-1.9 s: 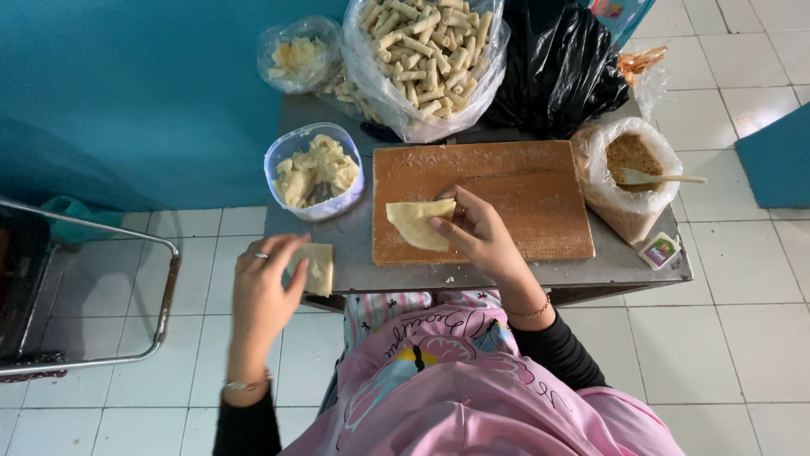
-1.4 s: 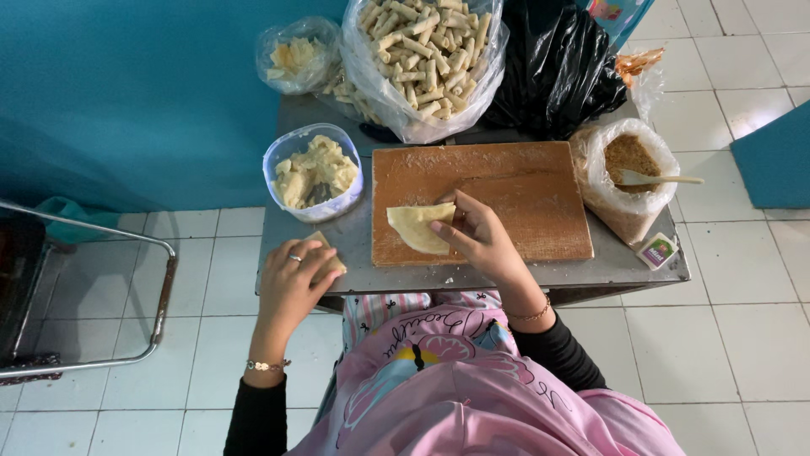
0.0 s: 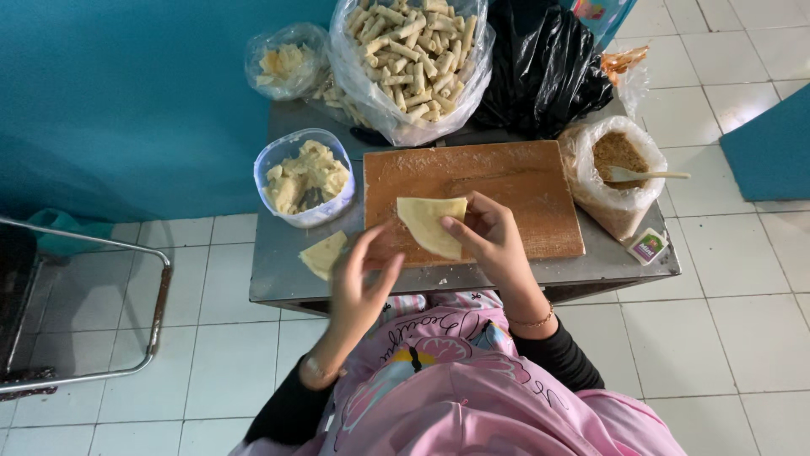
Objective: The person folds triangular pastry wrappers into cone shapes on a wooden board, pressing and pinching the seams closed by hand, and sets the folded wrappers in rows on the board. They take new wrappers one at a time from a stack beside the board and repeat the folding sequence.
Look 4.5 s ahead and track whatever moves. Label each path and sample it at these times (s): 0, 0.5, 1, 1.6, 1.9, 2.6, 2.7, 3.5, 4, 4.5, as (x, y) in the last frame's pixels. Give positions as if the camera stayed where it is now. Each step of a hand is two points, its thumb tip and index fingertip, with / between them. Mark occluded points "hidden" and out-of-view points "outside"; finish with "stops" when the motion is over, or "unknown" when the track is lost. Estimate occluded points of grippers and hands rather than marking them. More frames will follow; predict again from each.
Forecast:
thin bunch of pastry wrappers: (432, 224) (432, 233) (428, 243) (425, 242) (428, 244) (424, 248) (424, 244) (452, 253) (419, 247) (342, 236)
triangular pastry wrapper: hidden hidden hidden hidden hidden hidden hidden hidden (445, 249) (466, 233)
left hand: (398, 259)/(388, 229) (419, 250)/(412, 256) (420, 270)/(417, 259) (428, 280)/(441, 269) (432, 295)/(446, 275) (434, 287)/(430, 286) (448, 288)/(431, 292) (460, 312)/(442, 284) (397, 249)/(394, 255) (320, 239)/(314, 230)
right hand: (445, 221)/(444, 214) (462, 231)/(473, 199) (433, 269)/(441, 244) (439, 282)/(448, 263) (448, 285)/(450, 274) (452, 288)/(454, 277) (453, 287)/(454, 270) (456, 282)/(460, 275) (473, 249)/(474, 253) (488, 225)/(487, 230)

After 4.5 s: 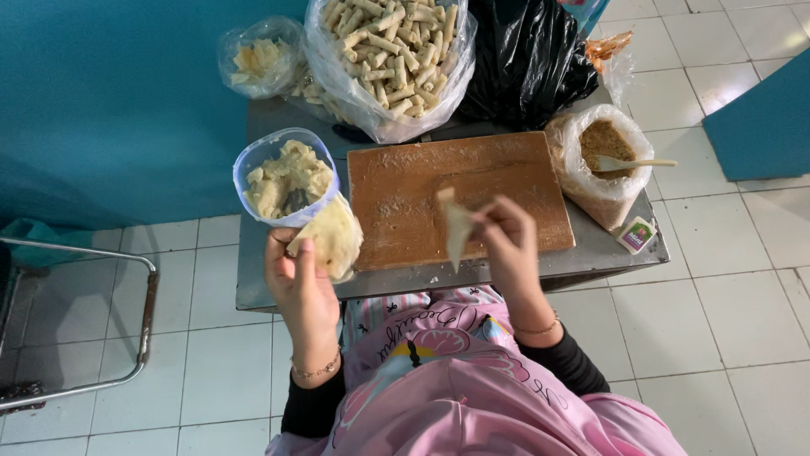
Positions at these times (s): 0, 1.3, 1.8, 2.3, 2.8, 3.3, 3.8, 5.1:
thin bunch of pastry wrappers: (329, 237) (347, 254) stops
triangular pastry wrapper: hidden hidden hidden (412, 252) (381, 239) (408, 224) (386, 237) (379, 234)
triangular pastry wrapper: (456, 227) (409, 236) (422, 240) (436, 251) (479, 225) (522, 205) (507, 212) (441, 239)
left hand: (307, 241)/(301, 231) (423, 269)/(414, 249) (431, 273)/(420, 251) (397, 253)/(394, 247) (357, 239)/(353, 228) (385, 226)/(382, 228) (364, 231)/(361, 233) (424, 266)/(424, 256)
right hand: (478, 218)/(476, 223) (433, 286)/(430, 256) (437, 270)/(438, 260) (463, 245)/(459, 242) (515, 215)/(510, 210) (558, 196)/(556, 192) (536, 203)/(534, 197) (443, 265)/(444, 252)

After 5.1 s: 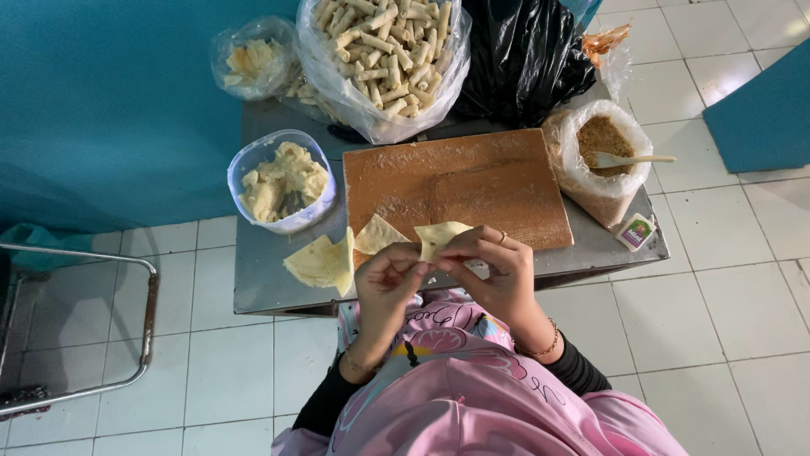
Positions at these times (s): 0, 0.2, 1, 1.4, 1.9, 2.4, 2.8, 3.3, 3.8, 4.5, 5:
triangular pastry wrapper: hidden hidden hidden hidden hidden hidden hidden hidden hidden (383, 255) (351, 244)
triangular pastry wrapper: (439, 238) (436, 240) (427, 242) (425, 239) (429, 254) (422, 256) (421, 250) (414, 255) (414, 255) (427, 251) (476, 230)
left hand: (423, 265)/(423, 255) (422, 266)/(422, 257) (425, 271)/(426, 261) (421, 263)/(416, 255) (423, 263)/(409, 251) (411, 265)/(398, 260) (416, 259)/(397, 241) (395, 253)/(385, 253) (424, 260)/(407, 242) (352, 248)/(338, 255) (348, 231)/(336, 230)
right hand: (441, 264)/(443, 252) (438, 266)/(439, 252) (443, 261)/(444, 252) (442, 257)/(443, 249) (449, 256)/(449, 246) (436, 254)/(443, 251) (439, 251)/(454, 248) (430, 258)/(439, 239) (433, 254)/(438, 247) (453, 246)/(460, 247) (489, 222)/(496, 224)

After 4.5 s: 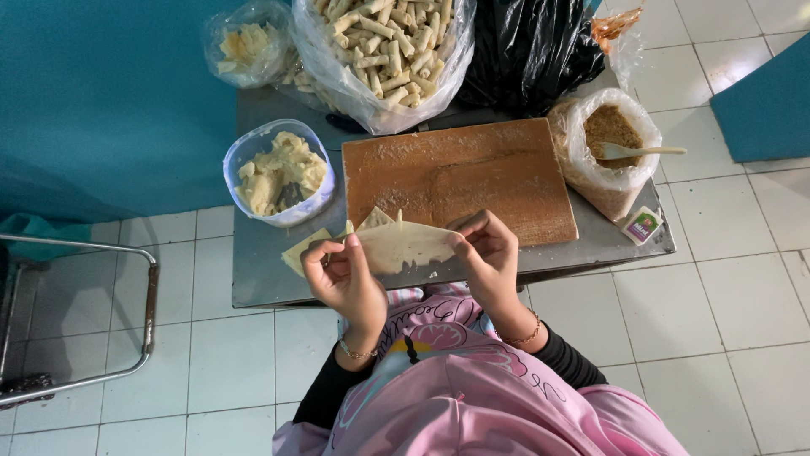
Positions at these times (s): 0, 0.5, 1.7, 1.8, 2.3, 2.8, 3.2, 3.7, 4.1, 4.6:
thin bunch of pastry wrappers: (343, 250) (343, 250) (343, 250) (343, 250) (343, 250) (343, 250) (343, 250) (340, 257) (343, 256) (392, 258)
triangular pastry wrapper: (383, 247) (351, 237) (418, 201) (421, 201) (436, 243) (429, 229) (430, 231) (424, 221) stops
triangular pastry wrapper: (428, 243) (478, 222) (519, 217) (517, 220) (517, 238) (488, 247) (473, 225) (470, 218) (476, 216) (476, 216)
left hand: (352, 239)/(338, 247) (348, 222)/(335, 222) (414, 201)/(406, 201) (417, 203)/(411, 203) (433, 221)/(425, 218) (419, 208)/(409, 199) (422, 209)/(420, 202) (339, 249)/(323, 232) (342, 247)/(333, 235) (396, 237)/(387, 224)
right hand: (454, 237)/(461, 239) (491, 214)/(498, 216) (530, 194)/(526, 188) (533, 199)/(524, 188) (533, 231)/(525, 215) (500, 239)/(490, 229) (468, 213)/(452, 196) (470, 208)/(451, 171) (444, 234)/(428, 202) (414, 246)/(412, 233)

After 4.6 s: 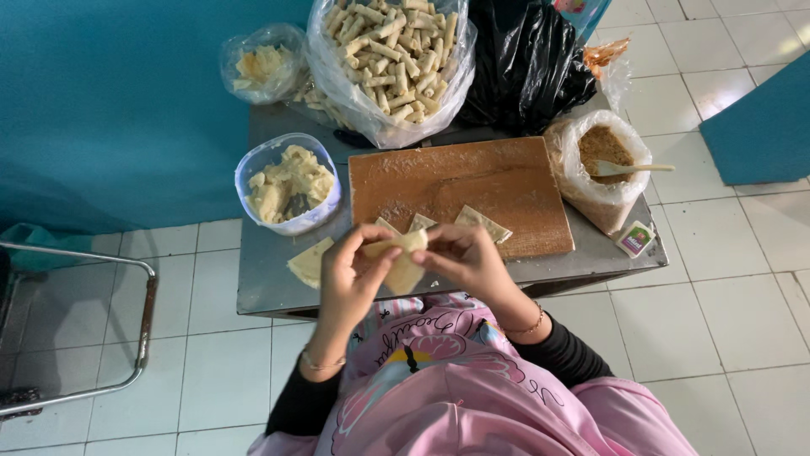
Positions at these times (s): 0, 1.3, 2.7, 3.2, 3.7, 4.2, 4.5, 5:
thin bunch of pastry wrappers: (399, 258) (423, 251) (423, 244) (427, 245) (420, 253) (433, 265) (430, 260) (430, 252)
left hand: (398, 249)/(389, 236) (418, 262)/(405, 250) (427, 261)/(405, 238) (422, 259)/(416, 240) (410, 262)/(393, 249) (418, 262)/(415, 256) (422, 263)/(412, 253) (427, 264)/(413, 243)
right hand: (415, 258)/(413, 246) (434, 263)/(433, 256) (429, 261)/(439, 258) (430, 264)/(437, 253) (430, 260)/(454, 258) (434, 259)/(438, 250) (440, 254)/(449, 255) (438, 266)/(451, 250)

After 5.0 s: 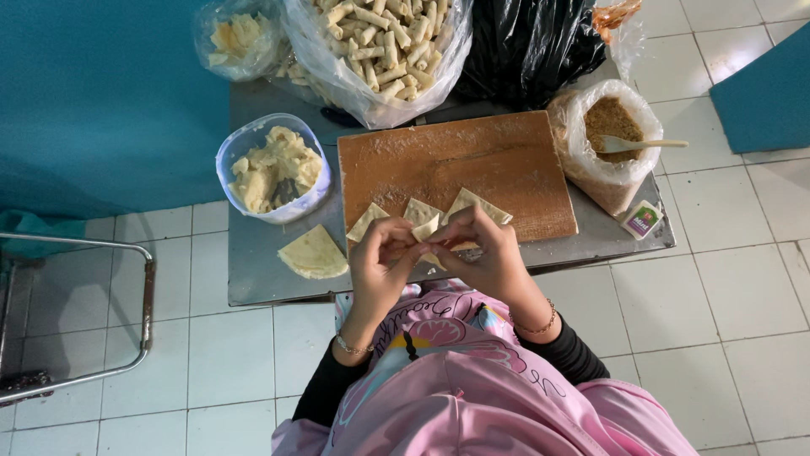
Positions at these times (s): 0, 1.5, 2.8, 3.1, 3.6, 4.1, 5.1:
thin bunch of pastry wrappers: (427, 236) (418, 251) (446, 246) (497, 226) (446, 257) (440, 236) (556, 210)
triangular pastry wrapper: hidden hidden (397, 250) (383, 250) (414, 237) (414, 236) (523, 208)
left hand: (425, 246)/(409, 225) (404, 248)/(380, 238) (388, 241)/(365, 238) (376, 235)/(362, 234) (396, 233)/(391, 229) (406, 238)/(398, 232) (397, 239)/(395, 234)
right hand: (436, 248)/(450, 231) (434, 242)/(439, 220) (482, 245)/(519, 236) (524, 225)/(548, 215) (425, 277)/(429, 241) (437, 251)/(430, 242) (539, 206)/(546, 197)

